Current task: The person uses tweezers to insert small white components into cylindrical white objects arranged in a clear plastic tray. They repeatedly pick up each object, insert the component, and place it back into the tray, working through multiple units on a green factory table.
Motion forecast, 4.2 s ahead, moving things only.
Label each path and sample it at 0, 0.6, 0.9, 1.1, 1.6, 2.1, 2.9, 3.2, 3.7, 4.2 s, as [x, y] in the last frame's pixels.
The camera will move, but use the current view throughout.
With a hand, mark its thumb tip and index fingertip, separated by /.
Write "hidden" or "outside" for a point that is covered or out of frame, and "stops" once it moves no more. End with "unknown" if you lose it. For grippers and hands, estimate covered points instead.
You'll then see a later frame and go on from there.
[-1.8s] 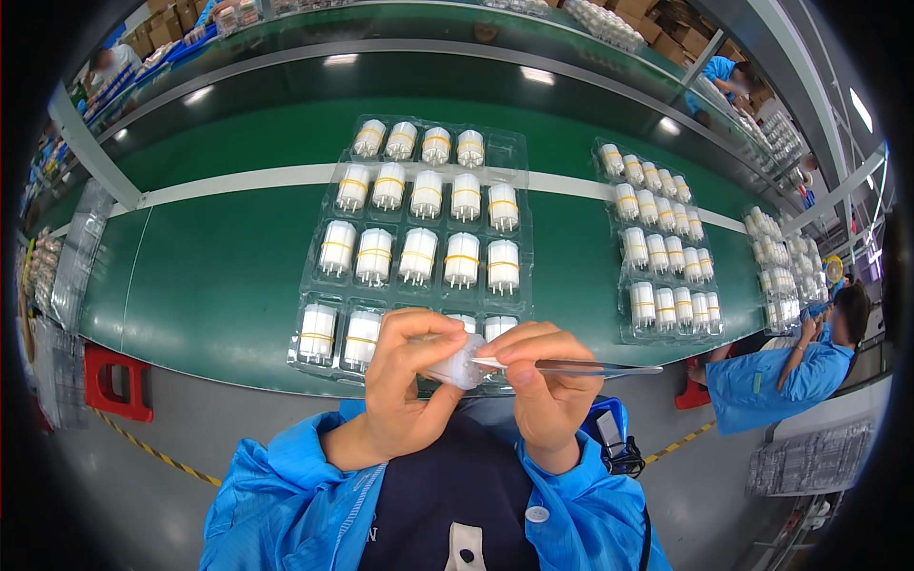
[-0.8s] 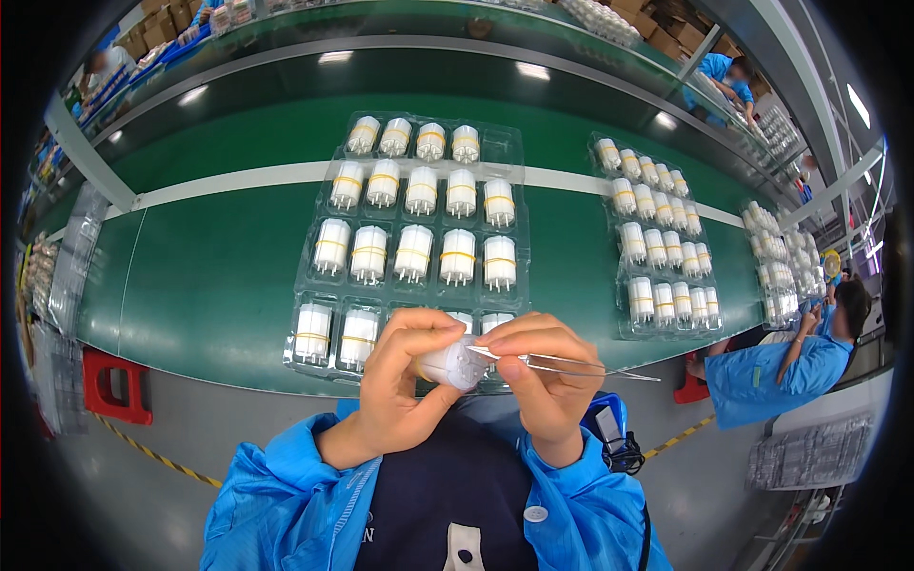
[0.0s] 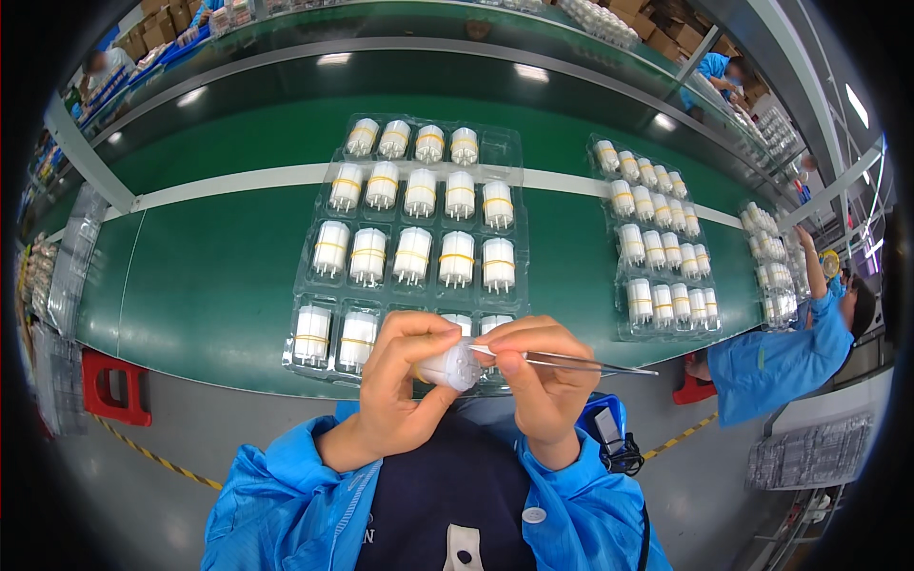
metal tweezers with white tips: [564, 361] [559, 392] [572, 377] [563, 380] [550, 376] [550, 374] [551, 369] [556, 368] [564, 369] [567, 369]
left hand: [458, 377]/[454, 337] [472, 379]/[447, 327] [467, 381]/[466, 322] [460, 371]/[459, 325] [457, 368]/[457, 327] [451, 371]/[459, 328] [451, 369]/[463, 323] [450, 371]/[464, 329] [457, 396]/[476, 339] [460, 401]/[478, 344]
right hand: [491, 355]/[493, 344] [489, 390]/[488, 359] [511, 373]/[510, 349] [493, 372]/[492, 353] [482, 373]/[481, 356] [485, 371]/[483, 359] [478, 362]/[477, 353] [476, 365]/[476, 358] [494, 371]/[495, 356] [491, 371]/[493, 356]

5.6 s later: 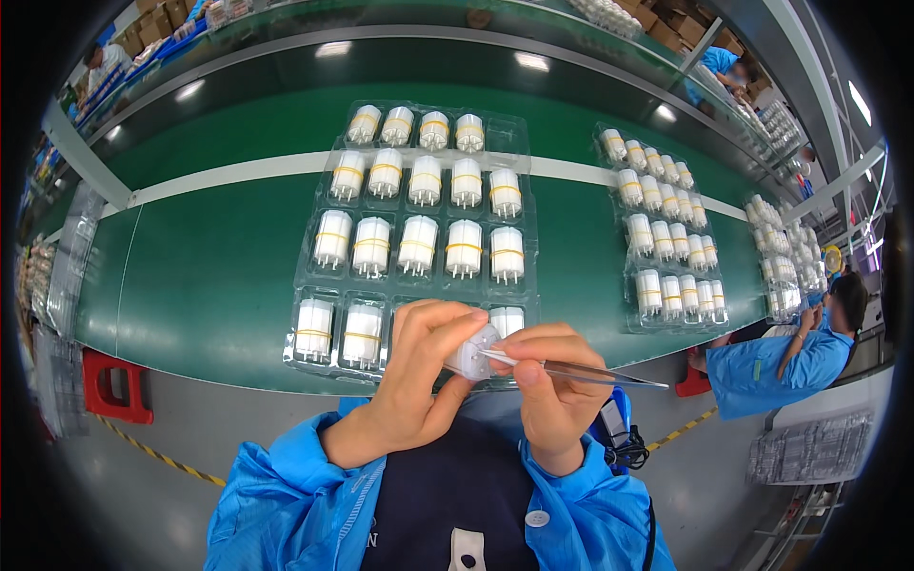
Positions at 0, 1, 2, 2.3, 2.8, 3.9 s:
metal tweezers with white tips: [576, 371] [578, 373] [599, 368] [580, 364] stops
left hand: [467, 372]/[485, 318] [466, 385]/[487, 324] [472, 368]/[465, 316] [469, 373]/[474, 311] [464, 360]/[474, 317] [471, 383]/[473, 326]

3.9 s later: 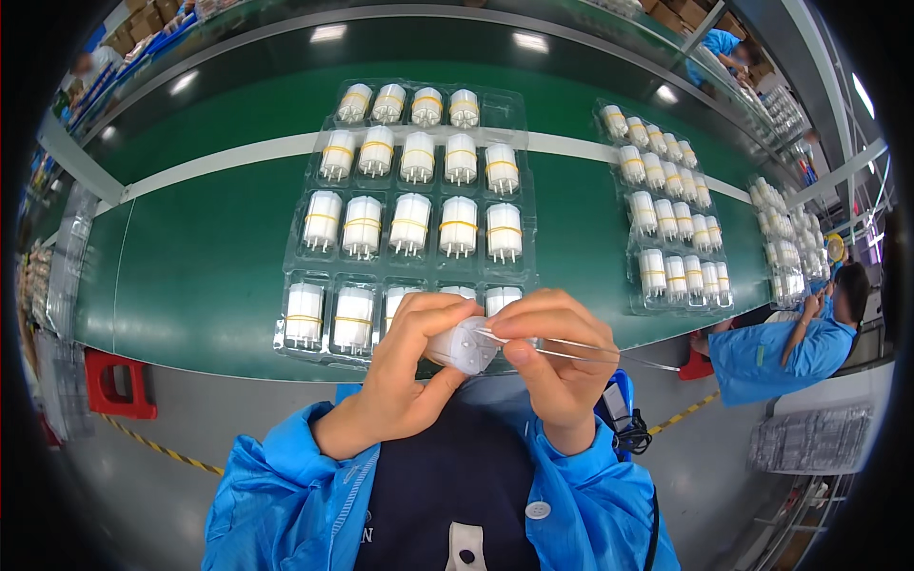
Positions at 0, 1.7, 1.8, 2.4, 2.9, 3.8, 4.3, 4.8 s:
left hand: [466, 369]/[467, 308] [457, 357]/[464, 302] [456, 357]/[464, 302] [456, 357]/[466, 296] [458, 361]/[472, 299] [468, 377]/[490, 309] [470, 381]/[491, 313] [461, 369]/[481, 308]

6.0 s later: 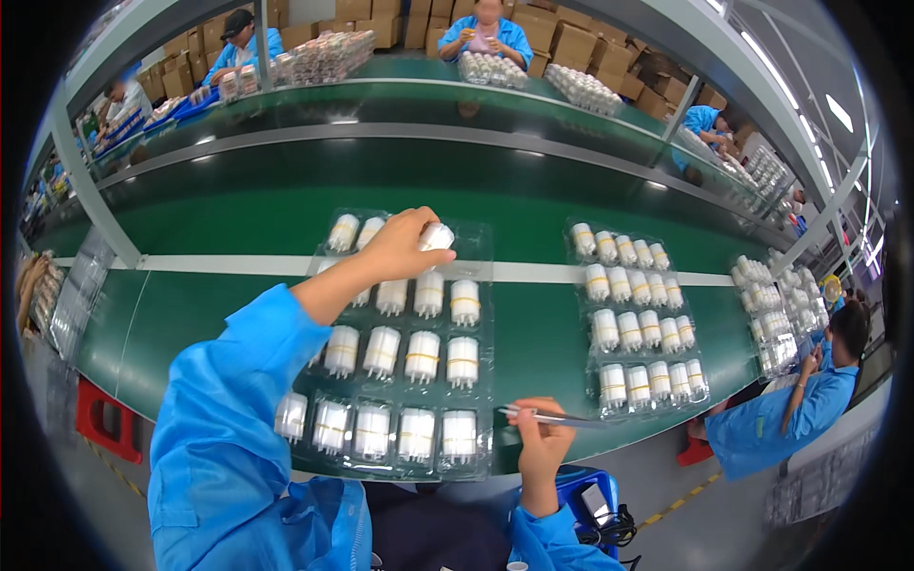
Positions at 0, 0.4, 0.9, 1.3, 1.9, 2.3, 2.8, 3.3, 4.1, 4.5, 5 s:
metal tweezers with white tips: [554, 418] [643, 458] [709, 379] [679, 432] [637, 472] [576, 448] [538, 457] [540, 438] [604, 419] [583, 402] [576, 409]
white cylinder with yellow band: [436, 240] [473, 252] [470, 247] [470, 247] [470, 247] hidden hidden hidden hidden hidden hidden
white cylinder with yellow band: [613, 385] [613, 385] [613, 385] [581, 369] [515, 351] [345, 338] [297, 407] [301, 405] [308, 389] [302, 402] [314, 413]
clear plastic tray of white cylinders: [637, 308] [637, 308] [637, 308] [640, 320] [593, 325] [467, 287] [412, 313] [411, 309] [419, 306] [417, 306] [444, 303]
clear plastic tray of white cylinders: [388, 331] [388, 331] [388, 331] [388, 331] [388, 331] [388, 331] [388, 331] [415, 360] [417, 353] [420, 356] hidden
left hand: [449, 258]/[438, 226] [475, 244]/[470, 227] [521, 278]/[519, 249] [594, 305]/[577, 305] [559, 284]/[527, 275] [417, 246]/[387, 229] [309, 302]/[319, 305] [308, 343]/[313, 339] [316, 352]/[328, 331] [314, 381]/[320, 366] [341, 436]/[335, 394]
right hand: [522, 409]/[520, 404] [627, 442]/[618, 440] [697, 383]/[703, 388] [666, 423]/[679, 421] [624, 450]/[629, 434] [547, 431]/[556, 404] [504, 454]/[532, 415] [511, 444]/[528, 412] [606, 411]/[588, 399] [583, 395]/[564, 393] [564, 405]/[569, 399]

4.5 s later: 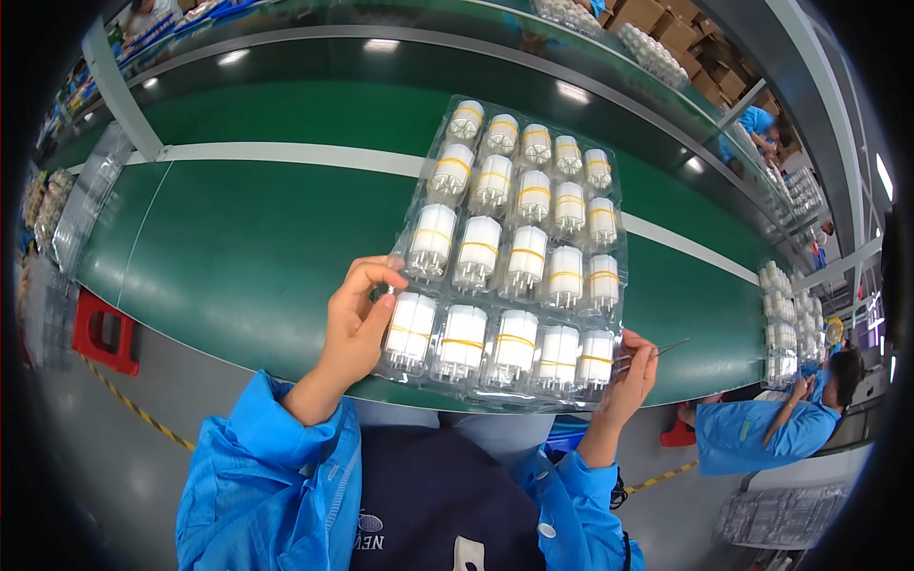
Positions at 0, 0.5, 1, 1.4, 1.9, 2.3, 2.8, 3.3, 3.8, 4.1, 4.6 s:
metal tweezers with white tips: [647, 354] [635, 359] [662, 384] [596, 397] [598, 408] [600, 399] [600, 396] [601, 394] [601, 396] stops
white cylinder with yellow band: [408, 328] [426, 342] [476, 357] [485, 372] [488, 378] [490, 377] [491, 375] [491, 377] stops
left hand: [392, 298]/[404, 281] [428, 367]/[432, 318] [474, 385]/[483, 319] [484, 400]/[507, 330] [488, 407]/[516, 334] [492, 407]/[516, 332] [494, 405]/[521, 332] [493, 405]/[521, 335] [493, 406]/[521, 333] stops
right hand: [648, 348]/[631, 342] [626, 353]/[629, 348] [628, 369]/[633, 347] [537, 398]/[548, 359] [528, 411]/[537, 380] [533, 399]/[538, 378] [534, 394]/[539, 377] [535, 392]/[539, 379] stops

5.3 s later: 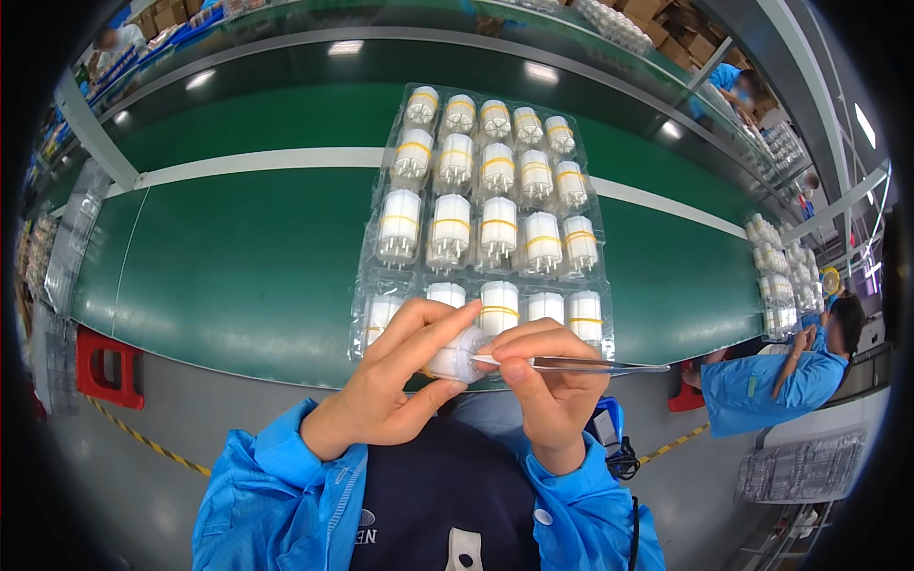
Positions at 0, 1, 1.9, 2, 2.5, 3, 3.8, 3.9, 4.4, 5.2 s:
metal tweezers with white tips: [571, 364] [579, 373] [579, 363] [579, 368] [579, 363] [585, 381] [578, 370] [578, 365] [576, 362] [587, 374]
left hand: [456, 386]/[478, 304] [459, 399]/[476, 330] [462, 403]/[476, 336] [463, 405]/[477, 337] [461, 401]/[477, 337] [469, 369]/[477, 305] [460, 372]/[477, 318] [460, 371]/[479, 317] [460, 373]/[482, 322] [465, 397]/[489, 329]
right hand: [498, 363]/[500, 352] [501, 370]/[508, 349] [504, 363]/[510, 347] [504, 366]/[510, 349] [502, 360]/[508, 347] [515, 380]/[518, 357] [512, 365]/[513, 350] [510, 360]/[512, 346] [507, 361]/[513, 348] [512, 369]/[517, 350]

